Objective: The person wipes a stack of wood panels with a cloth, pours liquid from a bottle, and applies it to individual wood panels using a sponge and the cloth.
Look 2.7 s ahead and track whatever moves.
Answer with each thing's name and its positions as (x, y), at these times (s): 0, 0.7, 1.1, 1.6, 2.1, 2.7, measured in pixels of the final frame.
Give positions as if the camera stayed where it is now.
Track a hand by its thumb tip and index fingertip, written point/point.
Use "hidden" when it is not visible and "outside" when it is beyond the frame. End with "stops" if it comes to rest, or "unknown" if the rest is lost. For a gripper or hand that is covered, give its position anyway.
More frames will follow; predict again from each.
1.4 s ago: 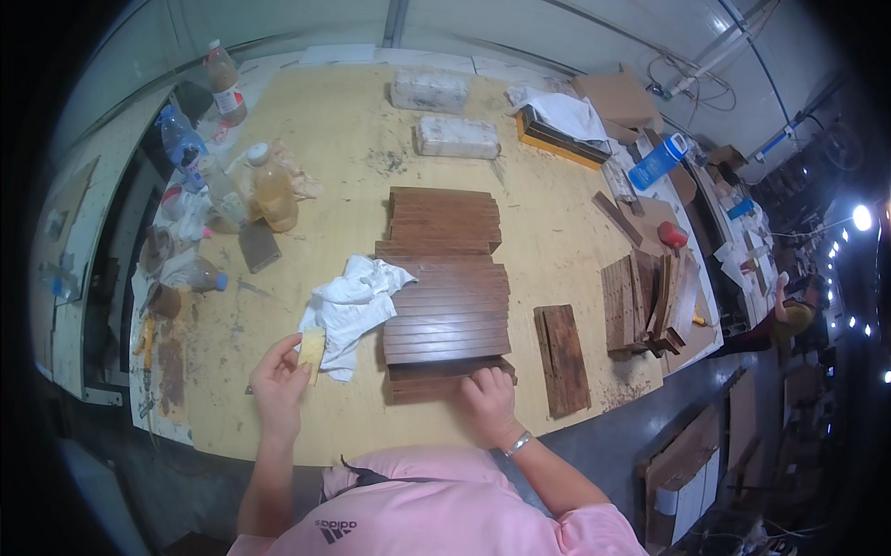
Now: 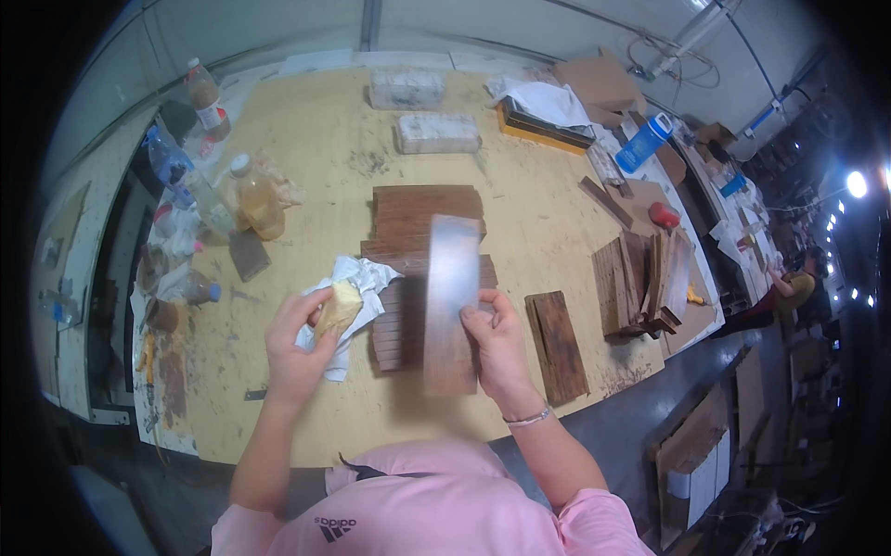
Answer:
brown wood panel: (451, 306) (441, 290) (451, 292) (450, 292) (424, 322) (344, 415)
yellow and brown sponge piece: (337, 309) (255, 335) stops
left hand: (330, 333)/(329, 293) (340, 366)/(334, 350) (388, 365)/(386, 354) (387, 367)/(388, 357) (279, 406)/(275, 394) (269, 409)/(270, 405)
right hand: (463, 308)/(469, 297) (452, 300)/(465, 287) (458, 304)/(474, 294) (455, 306)/(470, 297) (429, 336)/(443, 322) (356, 418)/(354, 406)

